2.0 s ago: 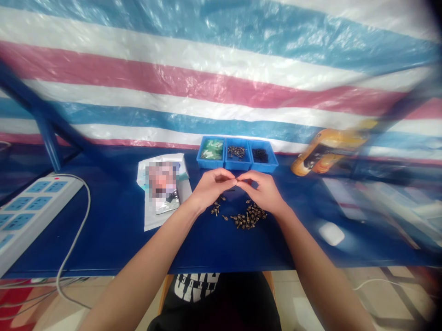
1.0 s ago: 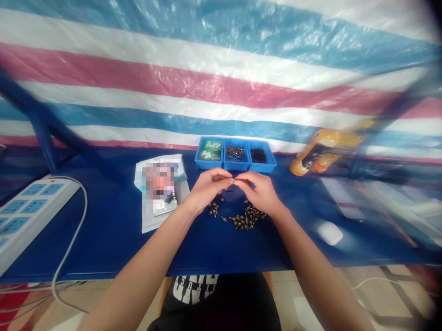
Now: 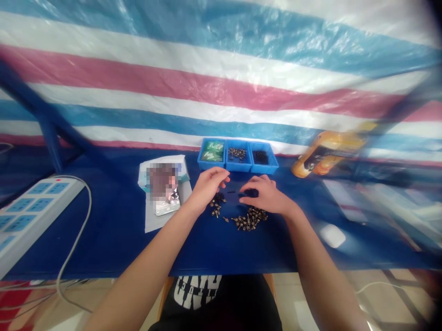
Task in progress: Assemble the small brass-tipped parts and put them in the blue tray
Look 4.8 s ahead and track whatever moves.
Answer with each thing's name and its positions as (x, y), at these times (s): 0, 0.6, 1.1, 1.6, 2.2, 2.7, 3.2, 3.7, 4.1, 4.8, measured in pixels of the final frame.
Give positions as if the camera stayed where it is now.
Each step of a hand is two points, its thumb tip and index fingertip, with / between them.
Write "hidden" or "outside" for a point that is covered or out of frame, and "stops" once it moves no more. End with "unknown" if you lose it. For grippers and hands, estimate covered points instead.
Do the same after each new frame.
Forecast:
small brass-tipped part: (229, 175) (230, 175) (232, 178) (233, 178) (237, 182) (237, 181) (234, 176) stops
left hand: (230, 172)/(228, 178) (230, 172)/(229, 177) (234, 176)/(233, 180) (235, 176)/(233, 181) (240, 181)/(240, 185) (239, 181)/(238, 184) (236, 174)/(235, 182) stops
right hand: (241, 199)/(241, 193) (239, 196)/(238, 195) (240, 192)/(239, 194) (244, 198)/(243, 201) (241, 183)/(238, 179) (240, 183)/(238, 181) (243, 176)/(247, 190) (248, 186)/(246, 189) (254, 211)/(252, 207) (253, 208)/(252, 206)

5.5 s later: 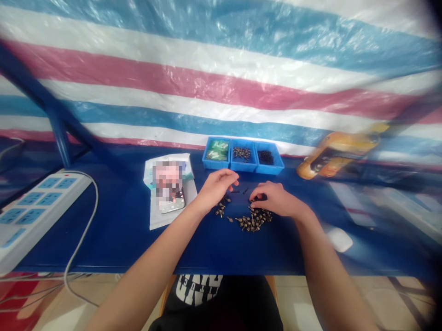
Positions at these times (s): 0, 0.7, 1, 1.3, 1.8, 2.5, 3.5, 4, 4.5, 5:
small brass-tipped part: (238, 177) (238, 176) (238, 176) (238, 176) (245, 186) (243, 184) (239, 180) (241, 182) (244, 187) (246, 189)
left hand: (239, 175)/(239, 181) (239, 175)/(239, 181) (239, 174)/(239, 181) (239, 175)/(239, 181) (246, 184)/(245, 187) (245, 180)/(240, 182) (240, 179)/(236, 177) (242, 181)/(240, 178) (245, 188)/(248, 173) (247, 190)/(250, 174)
right hand: (251, 204)/(251, 203) (248, 200)/(245, 203) (248, 199)/(244, 199) (249, 197)/(247, 196) (250, 189)/(246, 188) (244, 187)/(248, 183) (255, 176)/(254, 171) (254, 174)/(250, 173) stops

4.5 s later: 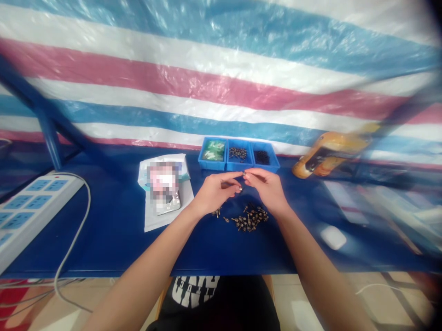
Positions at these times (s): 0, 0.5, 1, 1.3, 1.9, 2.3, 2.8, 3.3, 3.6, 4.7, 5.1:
small brass-tipped part: (240, 187) (242, 189) (244, 190) (243, 188) (234, 179) (236, 180) (238, 177) (239, 178) (238, 180) (231, 174) (232, 174)
left hand: (241, 188)/(244, 173) (243, 190)/(246, 174) (244, 191)/(247, 173) (243, 189)/(246, 172) (236, 179)/(235, 171) (238, 180)/(237, 174) (237, 177)/(236, 174) (239, 178)/(239, 177) (240, 180)/(238, 179) (233, 172)/(233, 178) (233, 174)/(233, 178)
right hand: (246, 175)/(244, 172) (247, 175)/(247, 173) (248, 174)/(248, 175) (247, 176)/(247, 171) (249, 172)/(249, 183) (237, 185)/(235, 178) (241, 182)/(237, 179) (241, 181)/(240, 179) (240, 181)/(237, 179) (236, 193)/(233, 192) (246, 178)/(241, 173)

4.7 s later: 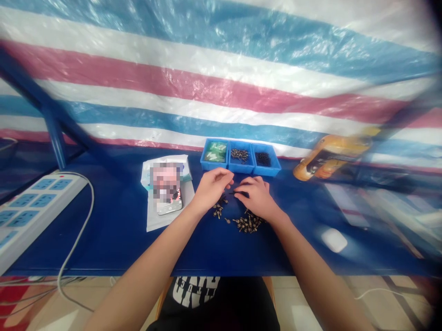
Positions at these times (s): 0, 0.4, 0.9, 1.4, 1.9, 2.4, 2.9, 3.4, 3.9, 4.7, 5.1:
small brass-tipped part: (233, 176) (233, 176) (243, 183) (241, 182) (236, 177) (233, 175) (239, 182) (238, 182) (237, 178) (228, 172) (228, 172)
left hand: (235, 174)/(234, 180) (234, 175)/(234, 180) (243, 187)/(244, 183) (241, 184)/(242, 184) (237, 179)/(237, 179) (234, 176)/(234, 179) (239, 182)/(240, 183) (240, 184)/(239, 184) (239, 178)/(239, 181) (229, 171)/(229, 175) (228, 171)/(228, 175)
right hand: (237, 194)/(234, 193) (247, 180)/(242, 175) (244, 179)/(243, 184) (244, 179)/(242, 186) (258, 168)/(259, 173) (247, 192)/(241, 193) (242, 184)/(241, 183) (245, 179)/(245, 188) (262, 167)/(261, 169) (234, 199)/(230, 197) (231, 201)/(231, 203)

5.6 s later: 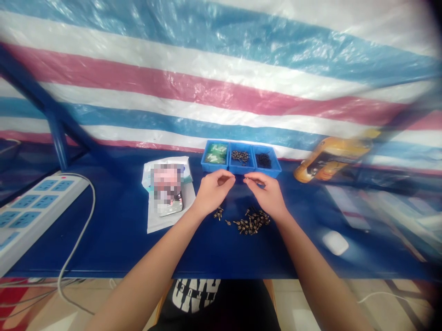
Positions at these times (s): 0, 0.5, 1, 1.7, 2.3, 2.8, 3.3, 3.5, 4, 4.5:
small brass-tipped part: (234, 178) (243, 184) (242, 184) hidden hidden hidden hidden hidden hidden hidden
left hand: (235, 179)/(236, 180) (245, 189)/(244, 184) (243, 186)/(244, 185) (233, 177)/(235, 181) (231, 176)/(233, 180) (233, 177)/(235, 181) (231, 176)/(234, 180) (232, 176)/(235, 180) (229, 178)/(232, 179) (224, 234)/(207, 199)
right hand: (247, 181)/(244, 178) (244, 182)/(243, 184) (243, 183)/(242, 186) (256, 173)/(255, 176) (262, 165)/(259, 165) (263, 154)/(259, 151) (249, 179)/(246, 170) (247, 233)/(247, 198) (244, 239)/(247, 201) (258, 241)/(275, 203)

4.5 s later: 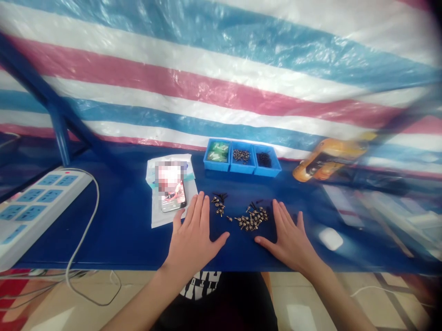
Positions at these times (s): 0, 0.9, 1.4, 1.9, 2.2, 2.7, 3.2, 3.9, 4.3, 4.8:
large pile of brass-tipped parts: (253, 218) (249, 215) (241, 203) (238, 191) (243, 194) stops
left hand: (226, 229)/(211, 196) (237, 217)/(226, 187) (239, 206)/(231, 182) (240, 195)/(233, 175) (236, 195)/(233, 175) (232, 189)/(236, 183) (232, 188)/(235, 185) (241, 178)/(246, 173) (241, 179)/(245, 175) (240, 178)/(243, 177)
right hand: (258, 237)/(275, 201) (247, 224)/(255, 192) (240, 212)/(245, 185) (237, 203)/(240, 177) (244, 210)/(246, 183) (253, 197)/(246, 198) (252, 197)/(250, 195) (246, 175)/(243, 177) stops

